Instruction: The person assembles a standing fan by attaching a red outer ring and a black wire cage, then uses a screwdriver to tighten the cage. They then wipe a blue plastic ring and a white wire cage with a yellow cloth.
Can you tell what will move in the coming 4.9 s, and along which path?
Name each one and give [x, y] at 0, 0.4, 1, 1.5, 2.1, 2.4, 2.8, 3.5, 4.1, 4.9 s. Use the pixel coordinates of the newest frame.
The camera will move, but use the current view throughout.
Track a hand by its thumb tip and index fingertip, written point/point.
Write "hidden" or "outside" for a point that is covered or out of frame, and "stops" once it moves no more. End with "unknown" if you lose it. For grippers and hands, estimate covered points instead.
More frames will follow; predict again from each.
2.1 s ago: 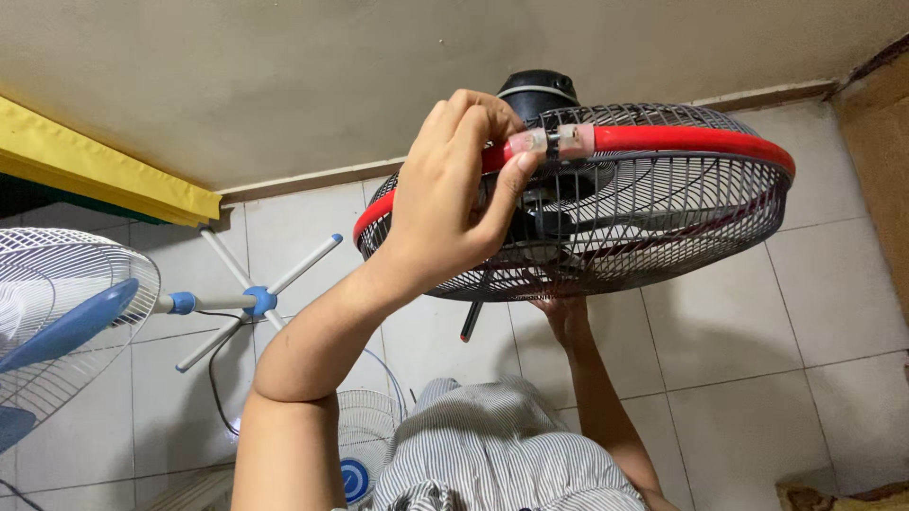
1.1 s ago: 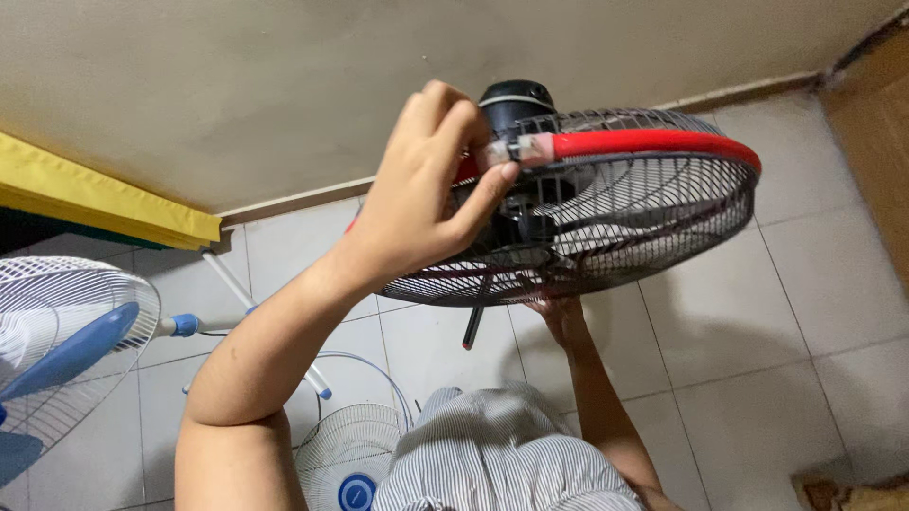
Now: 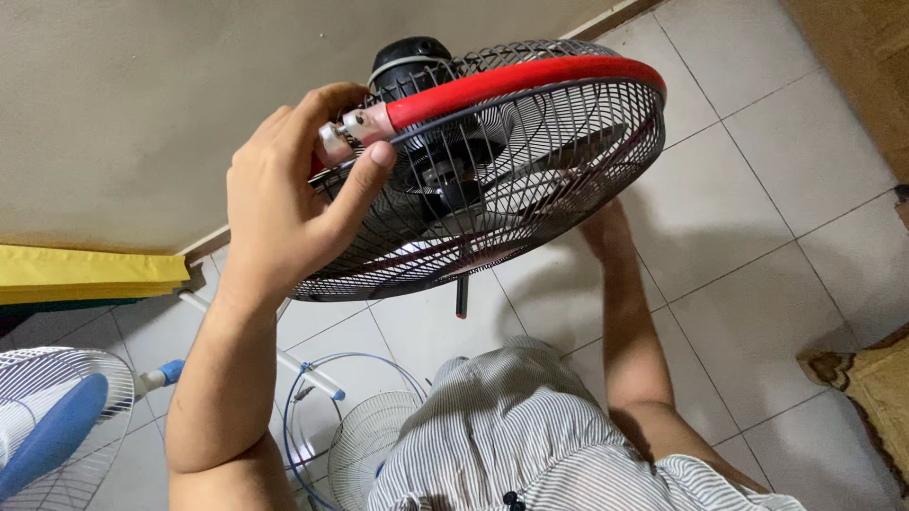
red outer fan ring: [426, 105] [433, 112] [446, 120] [441, 116] [449, 116] [453, 114] [483, 104] [447, 115] [412, 140] [515, 114]
black wire front cage: [483, 199] [481, 203] [480, 212] [483, 208] [494, 210] [495, 212] [519, 201] [534, 193] [537, 194] [550, 199]
black standing fan: [418, 80] [414, 83] [422, 91] [428, 87] [439, 81] [438, 82] [457, 80] [458, 81] [462, 83] [478, 84]
left hand: [390, 150]/[362, 100] [392, 155]/[362, 111] [401, 157]/[367, 108] [401, 154]/[370, 113] [408, 149]/[376, 104] [392, 145]/[370, 112] [463, 246]/[318, 160] [466, 246]/[340, 166] [471, 238]/[376, 173] [457, 254]/[332, 172]
right hand: [575, 185]/[563, 179] [637, 132]/[632, 125] [625, 117]/[620, 72] [581, 93]/[594, 76] [490, 127]/[495, 85] [494, 114]/[506, 86] [496, 149]/[483, 96] [467, 131]/[465, 101] [418, 147]/[417, 124] [600, 100]/[570, 42]

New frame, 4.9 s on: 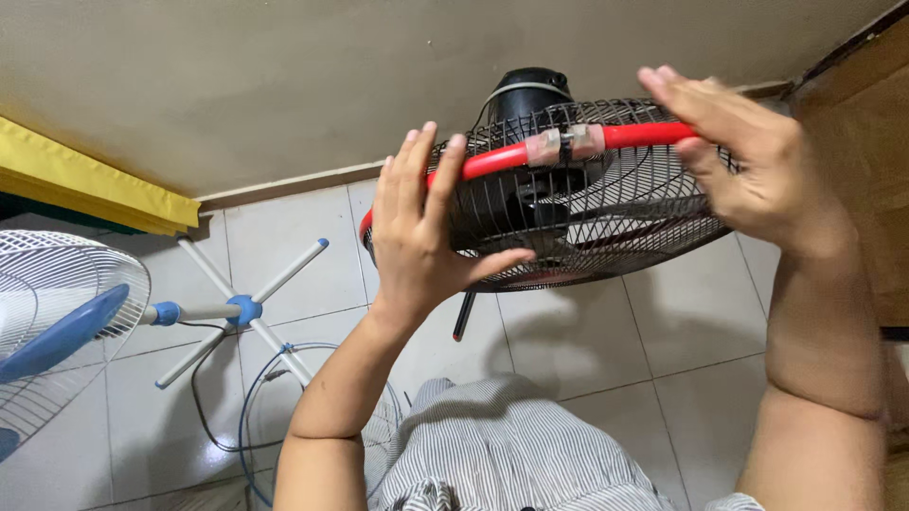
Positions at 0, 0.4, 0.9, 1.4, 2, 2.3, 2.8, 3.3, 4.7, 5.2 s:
red outer fan ring: [611, 136] [609, 170] [632, 172] [557, 159] [557, 159] [557, 159] [557, 159] [557, 159] [565, 196] [548, 199]
black wire front cage: [568, 227] [567, 242] [588, 252] [565, 217] [565, 217] [565, 217] [565, 217] [565, 217] [565, 260] [557, 256]
black standing fan: [535, 106] [533, 130] [549, 140] [481, 246] [481, 246] [481, 246] [481, 246] [481, 246] [515, 154] [509, 154]
green-handled screwdriver: hidden hidden hidden hidden [394, 390] [397, 383] [440, 366] [544, 328] [667, 190] [656, 185]
left hand: [526, 248]/[448, 144] [337, 226]/[373, 194] [353, 263]/[373, 236] [384, 321]/[390, 320] [388, 410]/[391, 410] [397, 382]/[401, 383] [381, 364]/[382, 364] [464, 338]/[423, 304] [474, 304]/[438, 197] [470, 299]/[434, 195]
right hand: [693, 141]/[684, 87] [777, 208]/[747, 178] [687, 250]/[659, 222] [581, 316]/[563, 321] [495, 365]/[492, 364] [525, 383]/[523, 383] [487, 373]/[487, 371] [539, 334]/[540, 320] [705, 202]/[697, 167] [698, 194]/[687, 157]

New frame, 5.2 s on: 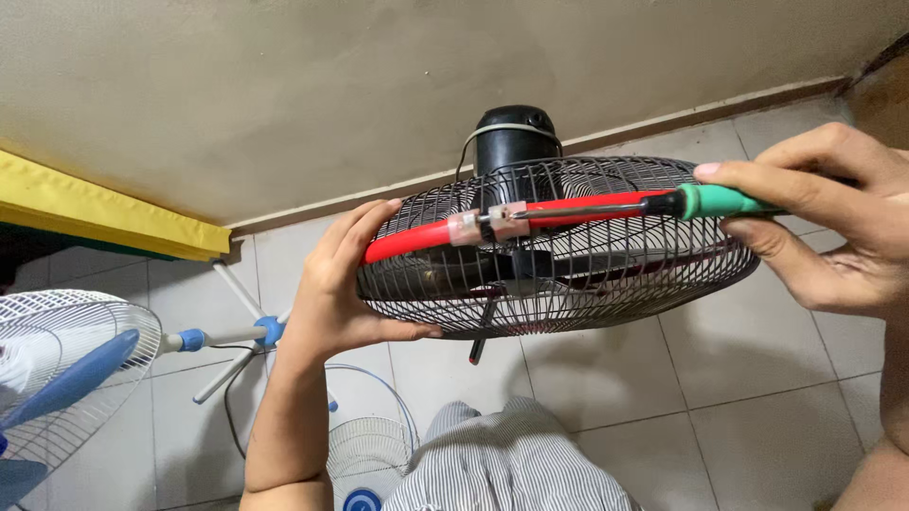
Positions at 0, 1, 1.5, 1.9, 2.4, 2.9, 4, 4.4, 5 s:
red outer fan ring: [543, 213] [510, 227] [515, 217] [537, 214] [537, 214] [601, 205] [583, 207] [576, 212] [564, 217]
black wire front cage: [551, 281] [548, 289] [543, 283] [533, 281] [533, 281] [558, 275] [548, 277] [542, 281] [536, 284]
black standing fan: [517, 160] [511, 167] [511, 163] [502, 173] [502, 173] [516, 165] [512, 167] stops
green-handled screwdriver: [670, 203] [642, 200] [702, 213] [507, 359] [366, 275] [419, 225] [411, 227] [405, 223] [397, 235]
left hand: [435, 329]/[391, 203] [438, 331]/[386, 210] [435, 329]/[373, 204] [476, 407]/[477, 340] [358, 301]/[354, 271] [404, 247]/[389, 214] [396, 250]/[386, 213] [382, 245]/[378, 211] [369, 253]/[354, 222]
right hand: [725, 218]/[713, 169] [693, 213]/[679, 160] [741, 247]/[731, 201] [519, 395]/[530, 358] [606, 308]/[638, 275] [678, 246]/[704, 172] [660, 240]/[685, 173] [652, 240]/[677, 176] [640, 243]/[666, 179]

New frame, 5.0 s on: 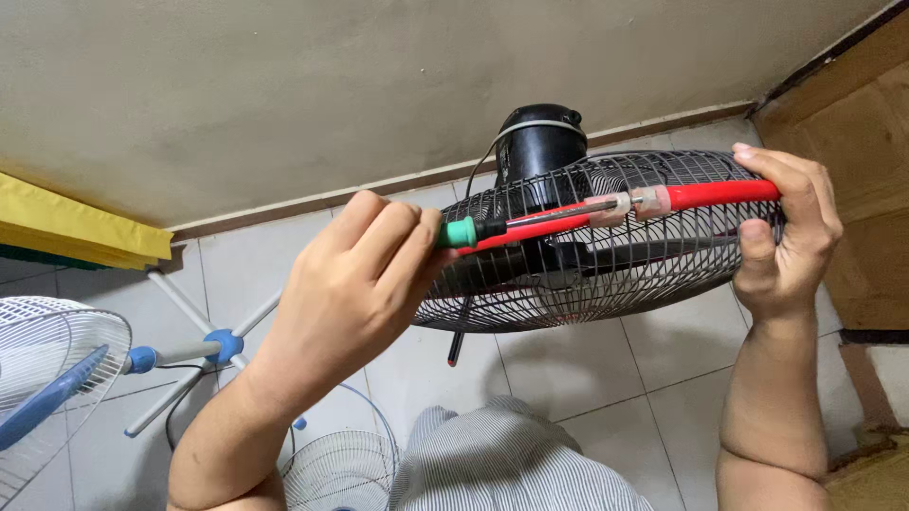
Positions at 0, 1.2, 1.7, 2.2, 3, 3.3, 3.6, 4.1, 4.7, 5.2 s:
red outer fan ring: [680, 196] [671, 206] [669, 209] [664, 206] [666, 206] [660, 205] stops
black wire front cage: [589, 275] [574, 283] [575, 286] [570, 281] stops
green-handled screwdriver: [486, 229] [458, 243] [443, 255] [435, 236] [441, 232] [436, 228] [442, 238] [444, 241] [454, 231] [447, 236]
left hand: [447, 253]/[434, 217] [413, 264]/[417, 229] [403, 274]/[401, 243] [387, 252]/[391, 232] [396, 259]/[404, 208] [388, 252]/[397, 206] [405, 260]/[414, 215] [403, 256]/[410, 231] [420, 252]/[424, 217] [415, 255]/[420, 218]
right hand: [747, 220]/[745, 155] [738, 228]/[731, 165] [732, 228]/[733, 165] [733, 227]/[728, 163] [733, 227]/[728, 164] [726, 225]/[723, 165] stops

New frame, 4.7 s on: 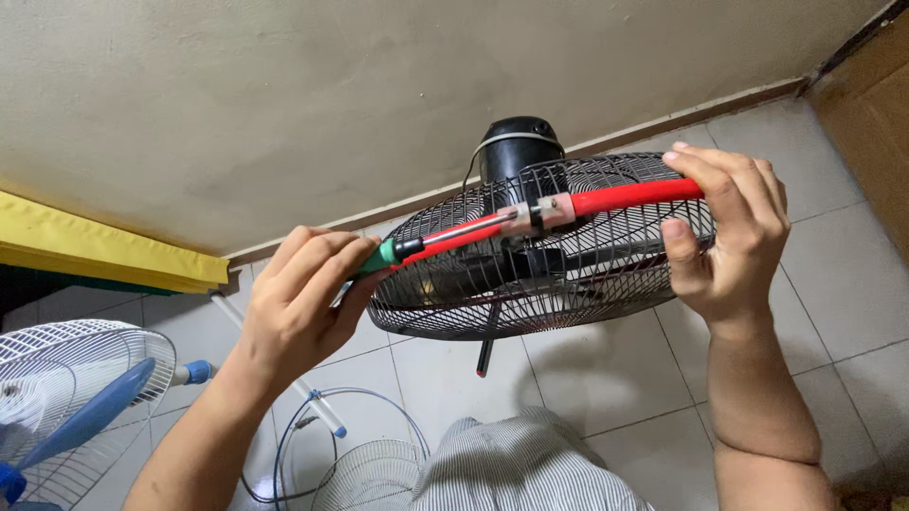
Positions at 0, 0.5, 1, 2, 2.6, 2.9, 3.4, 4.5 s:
red outer fan ring: [585, 203] [580, 207] [579, 207] [582, 203] [574, 208] [577, 206] [567, 212] [566, 211]
left hand: [376, 270]/[369, 238] [371, 273]/[373, 239] [372, 277]/[368, 235] [368, 264]/[368, 229] [367, 286]/[369, 236] [369, 278]/[370, 241] [362, 272]/[359, 235] [365, 269]/[362, 233]
right hand: [667, 216]/[672, 159] [663, 222]/[667, 161] [662, 223]/[668, 160] [661, 218]/[668, 159] [658, 225]/[666, 161] [661, 224]/[667, 162] [652, 226]/[663, 164] [648, 226]/[657, 163]

